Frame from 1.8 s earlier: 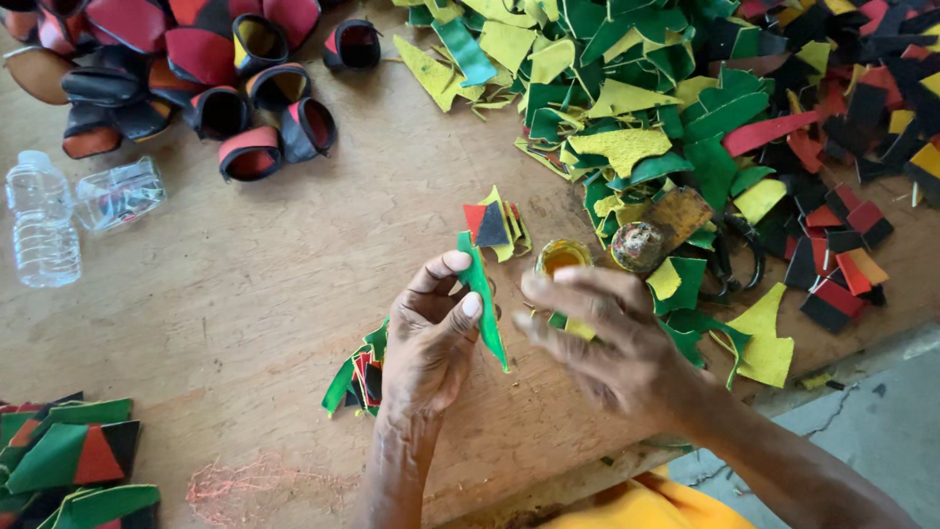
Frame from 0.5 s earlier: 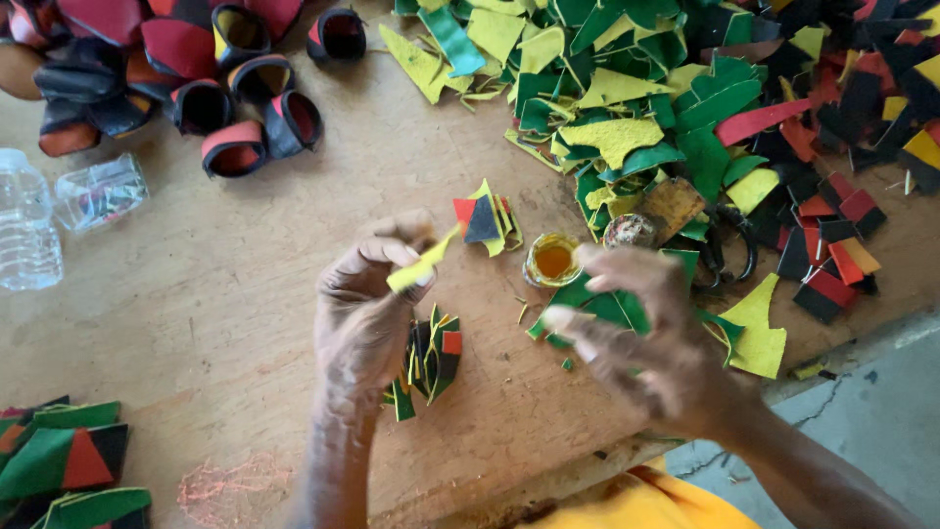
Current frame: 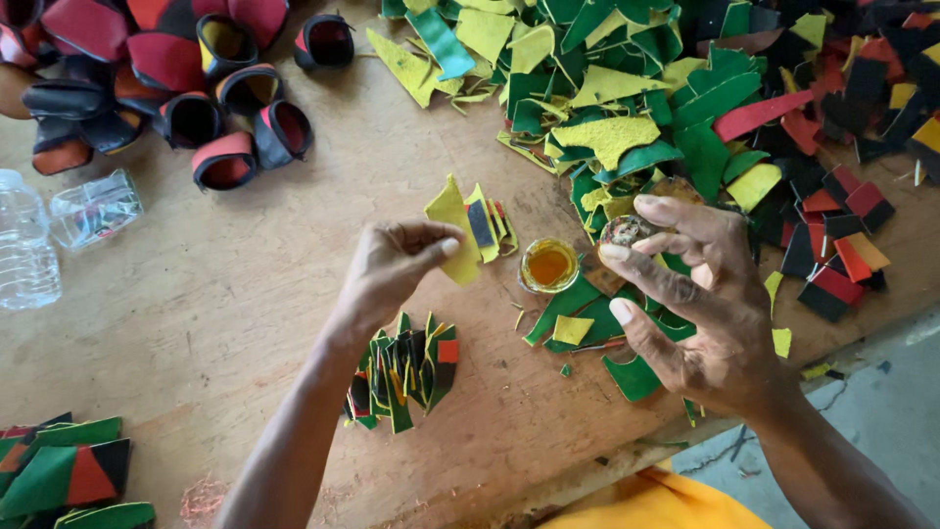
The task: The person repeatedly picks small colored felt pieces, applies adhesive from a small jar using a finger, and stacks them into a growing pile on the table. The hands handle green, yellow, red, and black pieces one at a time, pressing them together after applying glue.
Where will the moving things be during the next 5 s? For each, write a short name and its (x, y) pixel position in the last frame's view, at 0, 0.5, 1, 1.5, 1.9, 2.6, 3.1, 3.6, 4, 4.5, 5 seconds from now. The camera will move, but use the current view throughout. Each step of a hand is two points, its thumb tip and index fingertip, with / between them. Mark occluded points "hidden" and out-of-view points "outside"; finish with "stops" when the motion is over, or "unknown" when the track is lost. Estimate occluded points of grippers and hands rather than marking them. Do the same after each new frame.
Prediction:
small orange-red and black leather piece: (446, 354) (446, 354) (446, 354) (446, 342) (446, 334) (483, 312) (484, 311) (484, 302) (481, 302) (480, 299) (468, 295)
left hand: (456, 247)/(460, 230) (466, 240)/(467, 215) (459, 248)/(458, 233) (428, 379)/(445, 345) (433, 340)/(419, 317) (472, 322)/(470, 292) (474, 319)/(472, 286) (475, 310)/(473, 275) (471, 310)/(469, 275) (471, 310)/(467, 277) (459, 309)/(447, 269)
right hand: (619, 297)/(610, 253) (628, 301)/(627, 247) (611, 292)/(600, 236) (567, 321)/(547, 265) (573, 308)/(552, 259) (523, 384)/(500, 281) (535, 365)/(511, 309) (528, 353)/(501, 324) (536, 353)/(507, 311) (543, 373)/(497, 365) (524, 365)/(484, 341)

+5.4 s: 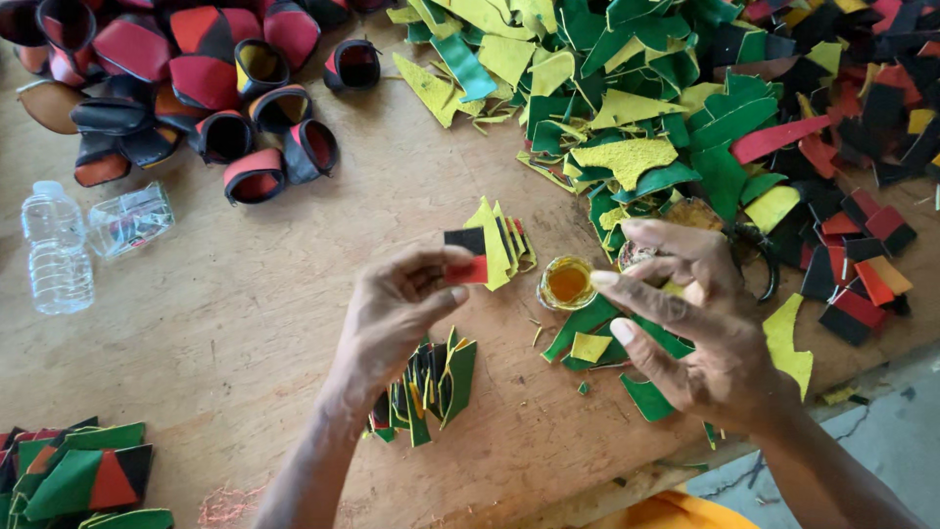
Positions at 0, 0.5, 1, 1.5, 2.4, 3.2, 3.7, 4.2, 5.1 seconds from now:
small orange-red and black leather piece: (466, 256) (483, 253) (487, 246) stops
wide green leather piece with yellow back: (460, 379) (460, 379) (460, 379) (460, 379) (459, 367) (476, 370) (473, 368) (463, 360) (466, 315)
left hand: (464, 296)/(464, 263) (480, 253)/(477, 238) (487, 252)/(477, 238) (461, 330)/(450, 326) (452, 373)/(453, 358) (470, 366)/(461, 334) (467, 360)/(459, 325) (458, 350)/(450, 315) (476, 352)/(458, 328)
right hand: (620, 324)/(605, 281) (639, 307)/(628, 265) (634, 312)/(621, 268) (602, 345)/(575, 282) (590, 331)/(578, 290) (525, 426)/(497, 315) (523, 412)/(495, 335) (528, 396)/(490, 366) (594, 288)/(591, 224)

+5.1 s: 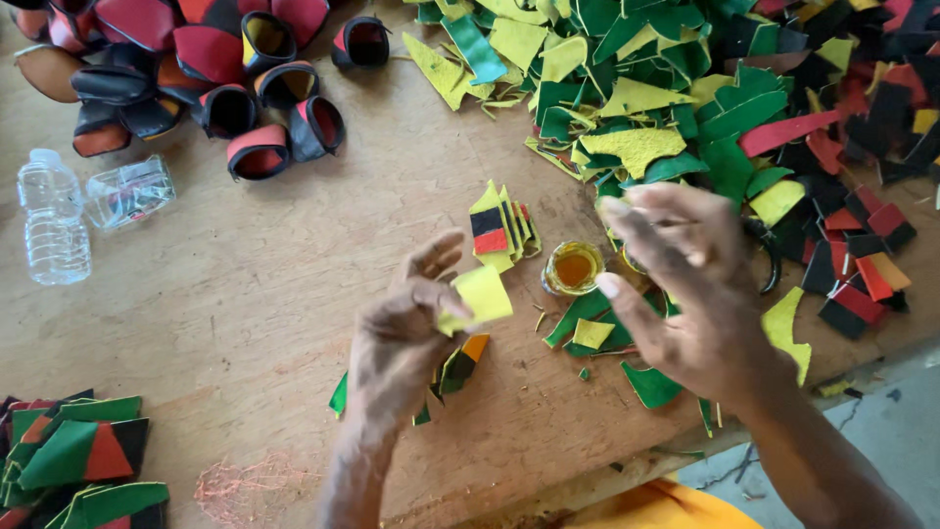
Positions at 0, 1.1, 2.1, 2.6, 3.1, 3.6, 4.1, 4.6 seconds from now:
wide green leather piece with yellow back: (476, 300) (487, 252) (490, 231) (472, 240) stops
yellow-orange and black leather piece: (466, 360) (466, 360) (466, 360) (479, 344) (444, 332) (446, 325) (482, 341) (476, 328)
left hand: (483, 338)/(467, 314) (476, 256)/(475, 235) (469, 231)/(475, 211) (458, 359)/(468, 343) (428, 342)/(430, 326) (446, 344)/(437, 312) (475, 351)/(469, 315) (468, 337)/(464, 306)
right hand: (604, 276)/(605, 210) (649, 297)/(662, 238) (576, 321)/(590, 197) (574, 334)/(554, 273) (577, 313)/(558, 268) (590, 320)/(612, 241) (518, 408)/(492, 302) (515, 403)/(494, 342)

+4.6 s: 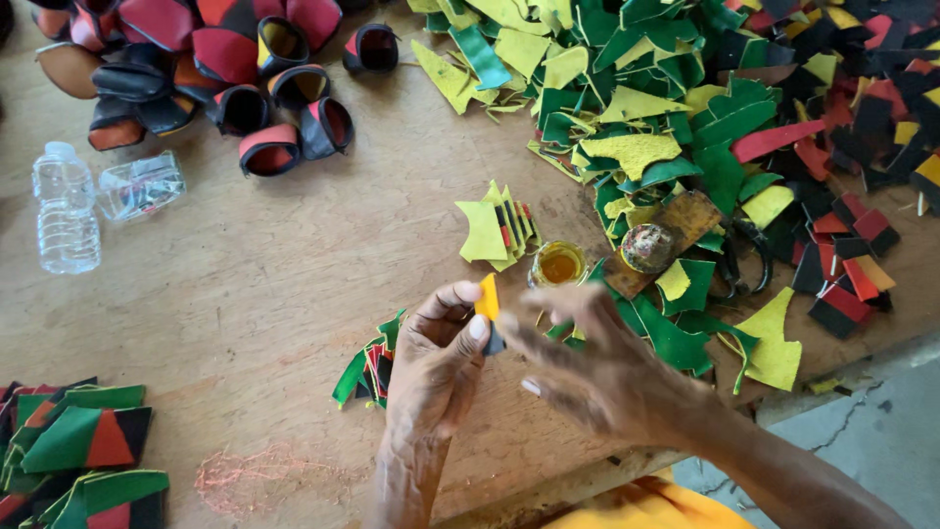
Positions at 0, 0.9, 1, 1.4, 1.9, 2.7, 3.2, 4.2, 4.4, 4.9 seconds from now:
yellow-orange and black leather piece: (489, 312) (456, 253) (460, 238) (478, 238) (483, 239) (485, 231) stops
tapered green leather piece with yellow back: (463, 356) (463, 356) (463, 356) (463, 356) (463, 356) (473, 314) (465, 338) (473, 324) (471, 320) (468, 307)
left hand: (480, 322)/(476, 292) (459, 283)/(460, 267) (460, 282)/(464, 245) (484, 245)/(480, 226) (490, 251)/(492, 230) (457, 331)/(461, 318) (464, 329)/(450, 316) (470, 320)/(465, 289) (465, 314)/(459, 283) (462, 302)/(456, 268)
right hand: (525, 387)/(508, 323) (601, 288)/(613, 208) (612, 288)/(629, 207) (662, 273)/(717, 196) (628, 304)/(635, 227) (586, 315)/(571, 271) (628, 324)/(658, 256) (524, 405)/(490, 317) (525, 391)/(497, 322) (534, 348)/(500, 315)

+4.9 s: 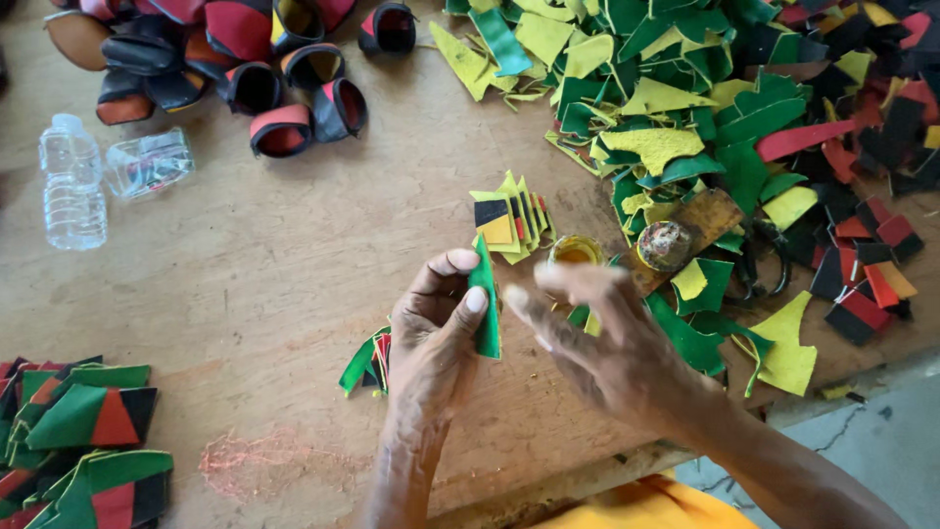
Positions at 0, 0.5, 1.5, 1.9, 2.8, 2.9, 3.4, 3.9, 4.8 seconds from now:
tapered green leather piece with yellow back: (483, 298) (481, 291) (474, 282) (473, 225) (478, 215) (490, 222) (498, 224) (506, 225) (488, 223)
left hand: (478, 293)/(472, 259) (475, 285)/(466, 256) (465, 282)/(453, 244) (476, 263)/(476, 243) (478, 231)/(479, 208) (486, 234)/(479, 214) (494, 241)/(485, 220) (501, 230)/(498, 198) (482, 241)/(480, 217)
right hand: (547, 343)/(516, 308) (543, 382)/(501, 361) (547, 381)/(503, 364) (624, 304)/(619, 257) (635, 290)/(637, 241) (639, 288)/(642, 237) (640, 290)/(644, 237) (641, 291)/(642, 237) (635, 306)/(629, 240)

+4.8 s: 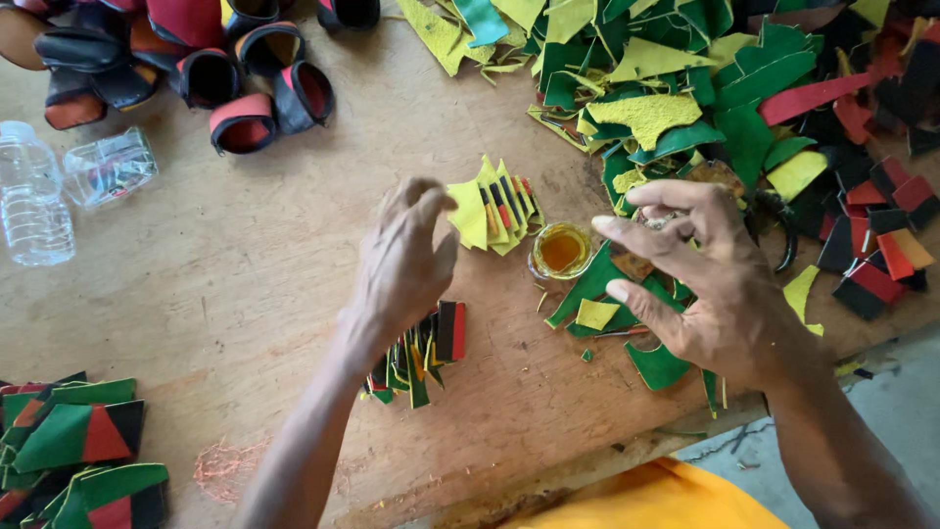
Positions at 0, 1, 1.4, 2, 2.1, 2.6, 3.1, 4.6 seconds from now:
black leather piece with pink-red stripe: (451, 331) (439, 306) (466, 313) (475, 320) (475, 320) (469, 309) (465, 301) (461, 223)
left hand: (452, 234)/(449, 209) (416, 304)/(423, 293) (458, 319)/(448, 285) (462, 325)/(459, 285) (461, 325)/(459, 285) (458, 314)/(455, 275) (453, 305)/(448, 268) (463, 234)/(460, 217)
right hand: (610, 296)/(600, 228) (580, 303)/(568, 258) (590, 331)/(601, 246) (525, 383)/(490, 318) (532, 372)/(497, 309) (533, 345)/(492, 326) (528, 370)/(484, 362) (623, 287)/(632, 218)

